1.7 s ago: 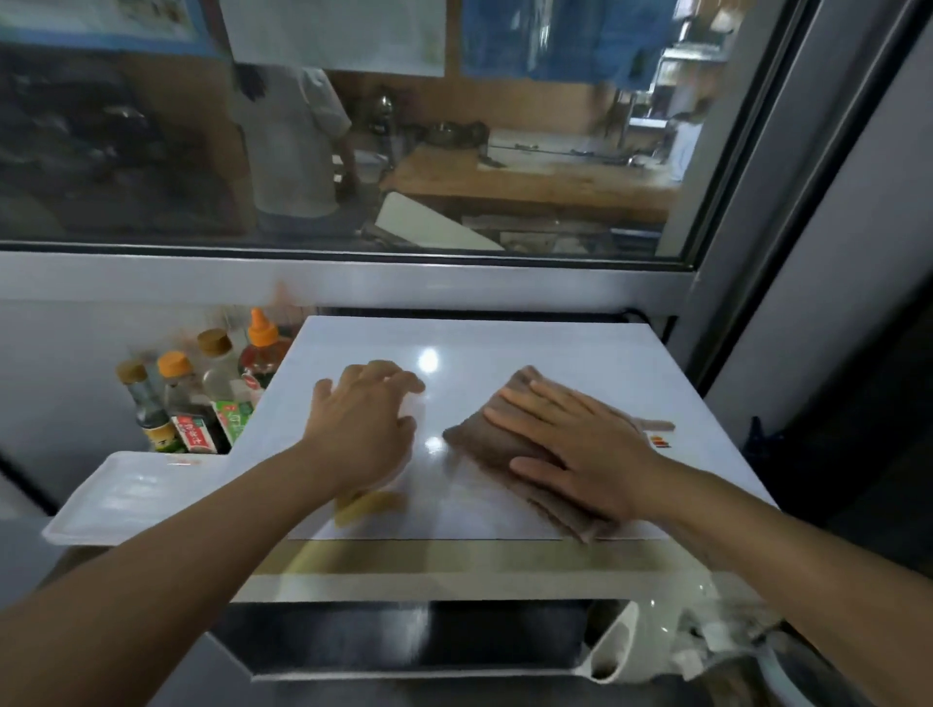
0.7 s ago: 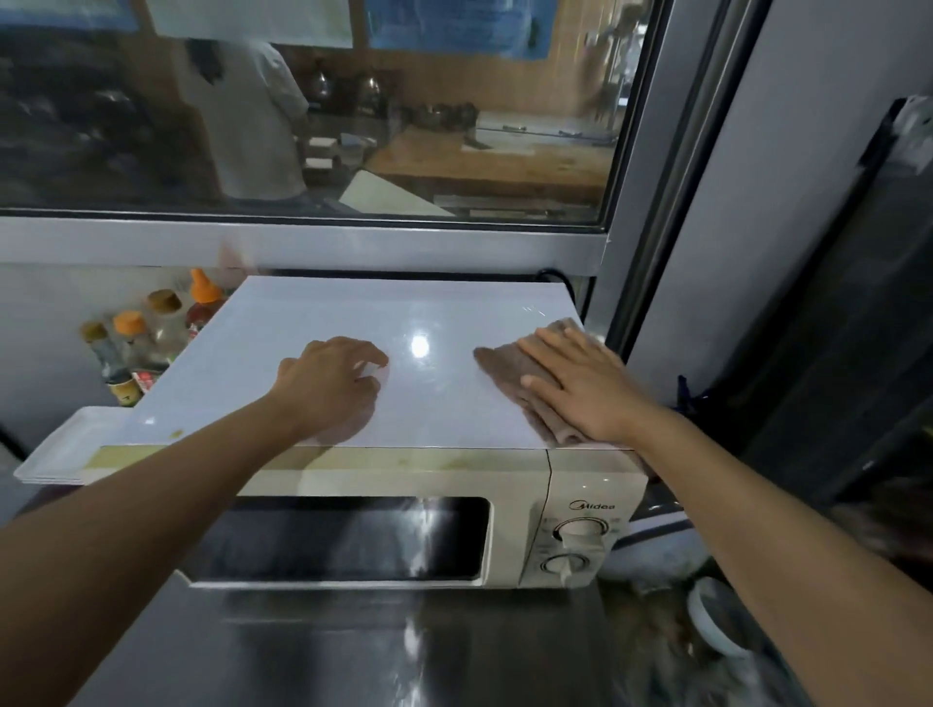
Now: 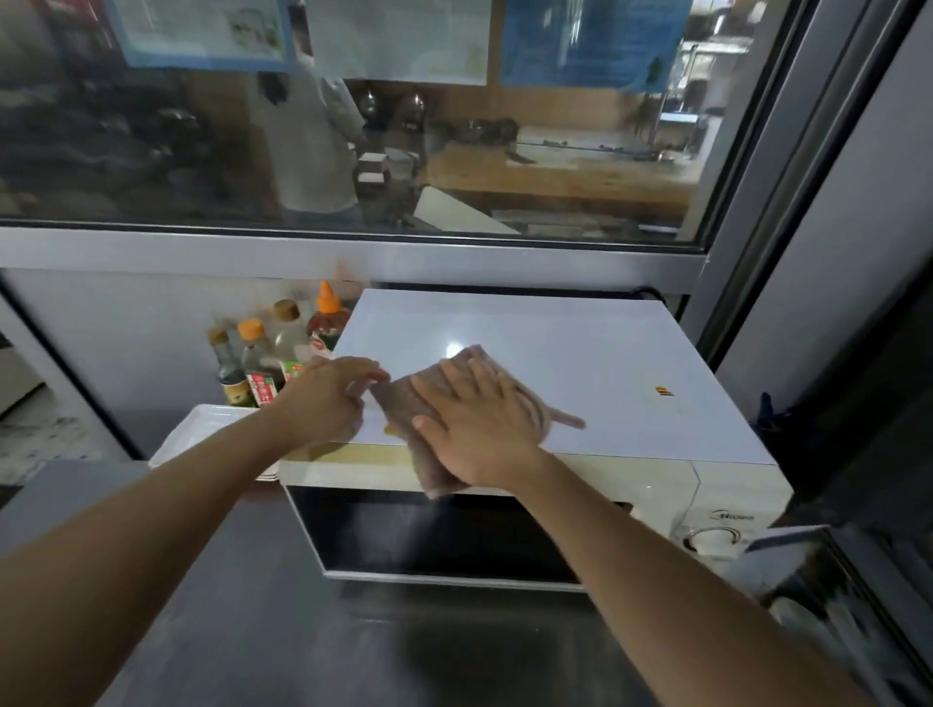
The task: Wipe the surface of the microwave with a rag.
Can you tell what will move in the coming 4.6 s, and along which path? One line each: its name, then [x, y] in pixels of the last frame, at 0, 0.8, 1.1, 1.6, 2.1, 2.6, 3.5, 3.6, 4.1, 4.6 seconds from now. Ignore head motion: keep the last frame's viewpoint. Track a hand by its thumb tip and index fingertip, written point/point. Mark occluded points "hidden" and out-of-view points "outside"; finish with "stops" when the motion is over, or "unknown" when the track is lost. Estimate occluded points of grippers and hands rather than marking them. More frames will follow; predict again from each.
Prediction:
brown cleaning rag: [459, 415] [407, 440] [382, 380] [344, 440] [562, 461] [533, 459] [690, 398] [691, 399] [716, 448] [637, 359]
left hand: [348, 399]/[384, 374] [277, 409]/[316, 372] [241, 407]/[275, 376] [239, 410]/[270, 376] [343, 417]/[371, 391] [409, 424]/[431, 399] [565, 417]/[586, 396] [566, 416]/[589, 394] [585, 414]/[596, 389] [606, 324]/[585, 329]
right hand: [417, 411]/[416, 369] [381, 428]/[372, 382] [342, 370]/[347, 342] [287, 482]/[290, 437] [527, 476]/[535, 428] [509, 484]/[501, 429] [689, 380]/[679, 351] [687, 384]/[682, 351] [727, 425]/[691, 392] [685, 330]/[652, 259]

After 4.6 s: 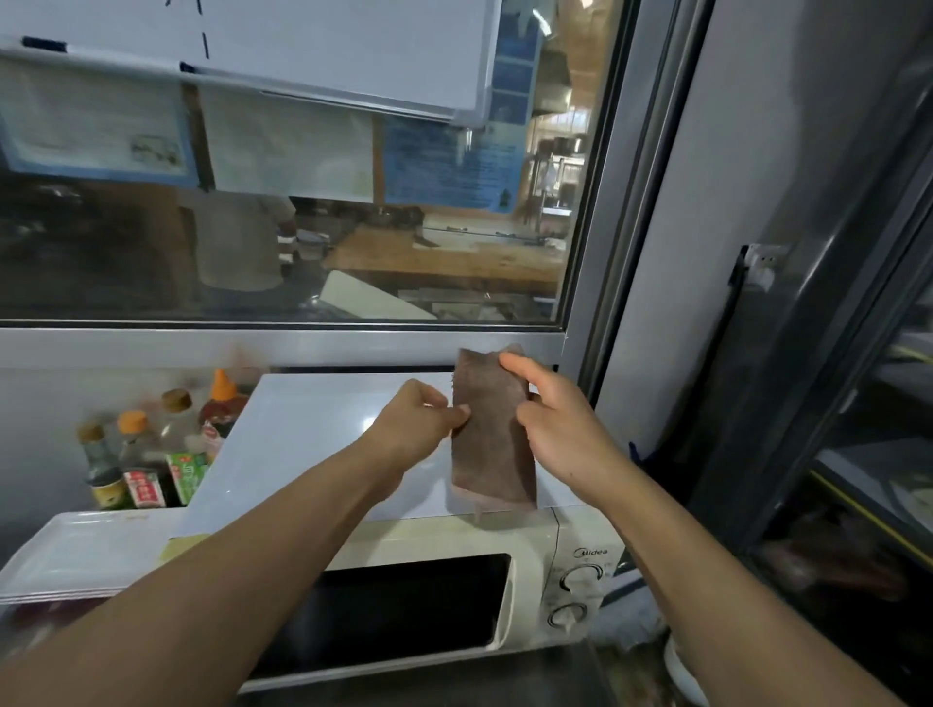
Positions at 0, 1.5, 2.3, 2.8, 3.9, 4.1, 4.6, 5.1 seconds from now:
brown cleaning rag: [491, 427] [528, 462] [515, 392] [515, 397] [348, 397] [332, 398] [274, 405] [277, 452]
left hand: [466, 400]/[451, 405] [480, 424]/[484, 405] [469, 399]/[466, 380] [453, 402]/[456, 381] [282, 429]/[274, 404] [270, 433]/[260, 400] [238, 451]/[229, 419] [202, 445]/[205, 414]
right hand: [522, 401]/[496, 348] [527, 431]/[560, 421] [516, 378]/[505, 368] [511, 373]/[506, 368] [338, 375]/[343, 376] [321, 376]/[324, 376] [252, 381]/[251, 391] [265, 449]/[232, 431]

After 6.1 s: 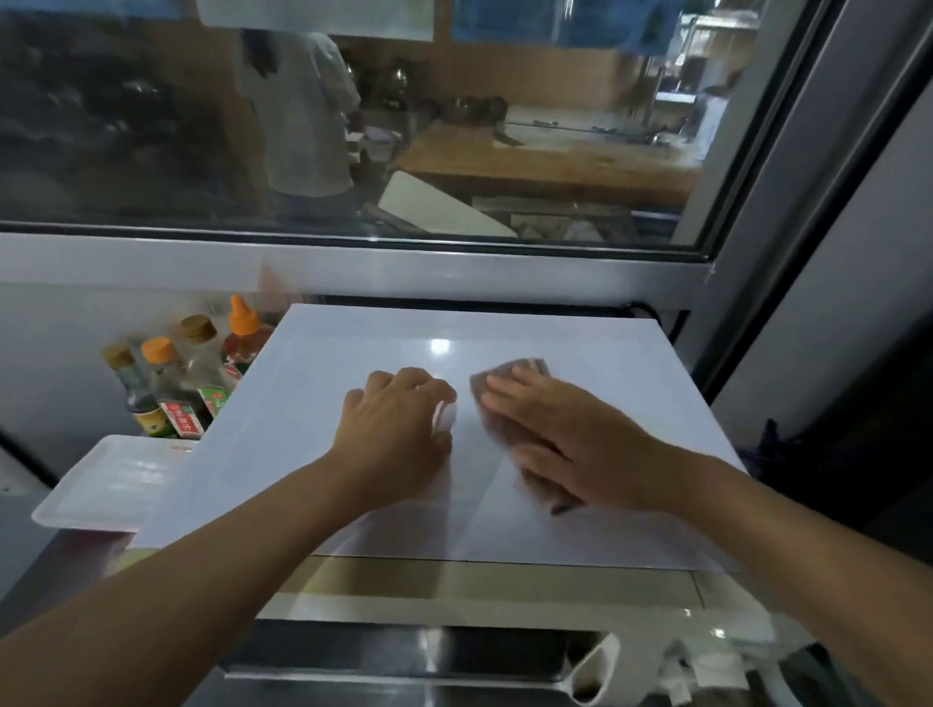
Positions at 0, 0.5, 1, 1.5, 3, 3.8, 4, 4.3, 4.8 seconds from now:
brown cleaning rag: [522, 430] [655, 380] [701, 513] [530, 567] [272, 418] [334, 584] [218, 575] [287, 567] [586, 588]
left hand: [449, 420]/[455, 381] [448, 426]/[454, 398] [467, 487]/[470, 439] [352, 512]/[358, 471] [63, 572]/[72, 495] [79, 581]/[101, 508] [77, 605]/[99, 532] [159, 634]/[178, 526] [365, 626]/[395, 544]
right hand: [510, 437]/[483, 384] [648, 369]/[628, 334] [675, 529]/[642, 438] [510, 617]/[467, 504] [231, 398]/[236, 378] [294, 598]/[312, 537] [162, 615]/[223, 506] [289, 601]/[274, 523] [564, 606]/[565, 536]

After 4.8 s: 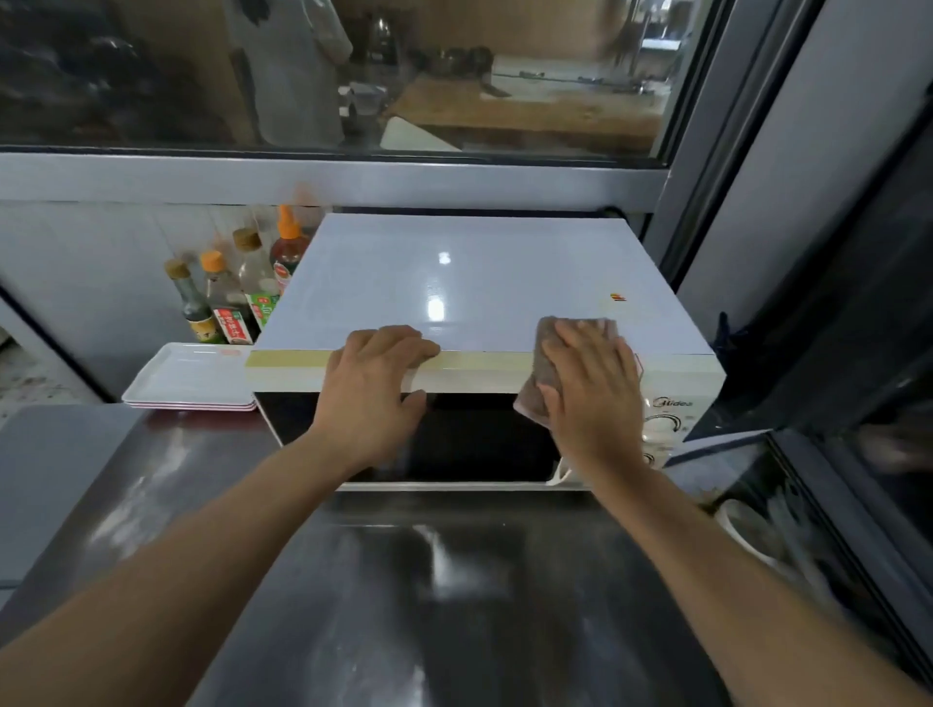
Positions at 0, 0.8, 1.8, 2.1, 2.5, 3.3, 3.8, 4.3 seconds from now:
brown cleaning rag: [566, 367] [693, 391] [678, 396] [649, 422] [583, 434] [580, 448] [568, 473] [543, 505]
left hand: [419, 388]/[435, 342] [539, 388]/[534, 349] [531, 385]/[535, 348] [518, 375]/[540, 344] [515, 371]/[536, 345] [522, 367]/[540, 343] stops
right hand: [551, 379]/[551, 337] [698, 375]/[712, 341] [687, 393]/[700, 394] [653, 411]/[658, 411] [573, 430]/[585, 429] [559, 432]/[594, 441] [564, 456]/[583, 468] [548, 488]/[563, 493]

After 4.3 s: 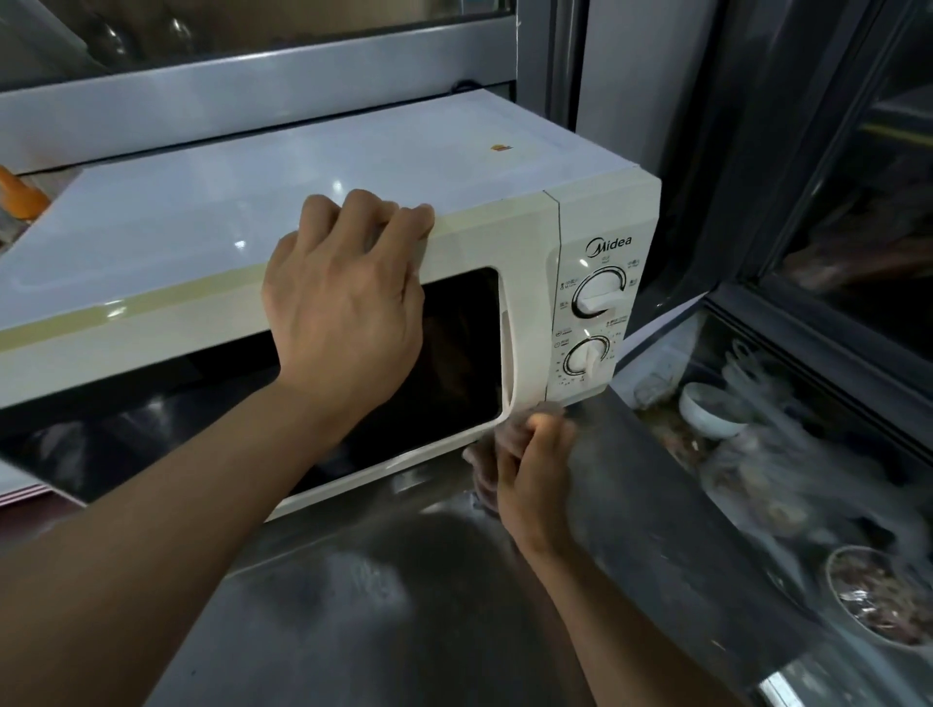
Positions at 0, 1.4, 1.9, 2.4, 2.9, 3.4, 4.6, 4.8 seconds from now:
brown cleaning rag: [503, 449] [591, 286] [621, 361] [589, 339] [597, 338] [569, 348] [541, 432] [548, 404]
left hand: [394, 250]/[409, 214] [461, 268]/[479, 220] [459, 269]/[477, 219] [457, 265]/[471, 226] [453, 268]/[471, 216] [463, 266]/[476, 222] [459, 265]/[472, 219] [461, 262]/[471, 216]
right hand: [502, 427]/[521, 425] [588, 288]/[607, 269] [616, 323]/[652, 316] [583, 360]/[578, 338] [607, 344]/[612, 324] [580, 350]/[569, 324] [523, 436]/[569, 402] [557, 419]/[582, 374]

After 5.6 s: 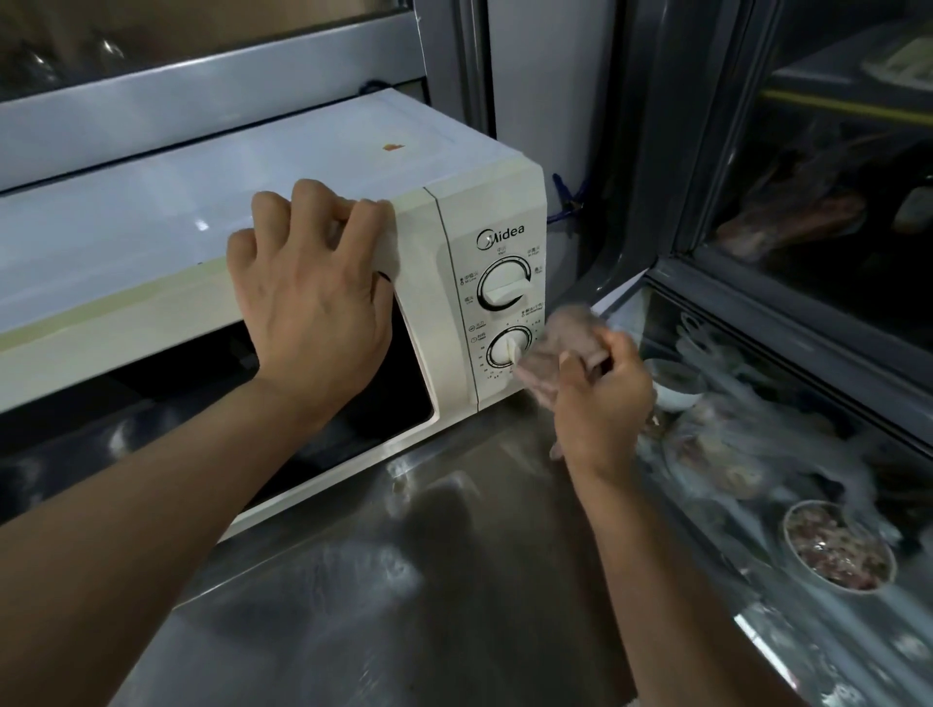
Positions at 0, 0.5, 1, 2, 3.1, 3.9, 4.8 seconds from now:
brown cleaning rag: [557, 354] [533, 396] [527, 396] [550, 363] [537, 215] [544, 379] [419, 444]
left hand: [345, 269]/[353, 223] [342, 271]/[351, 223] [345, 267]/[351, 222] [321, 238]/[341, 226] [323, 254]/[343, 236] [320, 244]/[337, 233] [139, 353]/[157, 268]
right hand: [572, 349]/[579, 323] [542, 381]/[548, 377] [529, 380]/[545, 369] [549, 341]/[550, 329] [534, 181]/[546, 172] [544, 358]/[540, 349] [443, 425]/[432, 423]

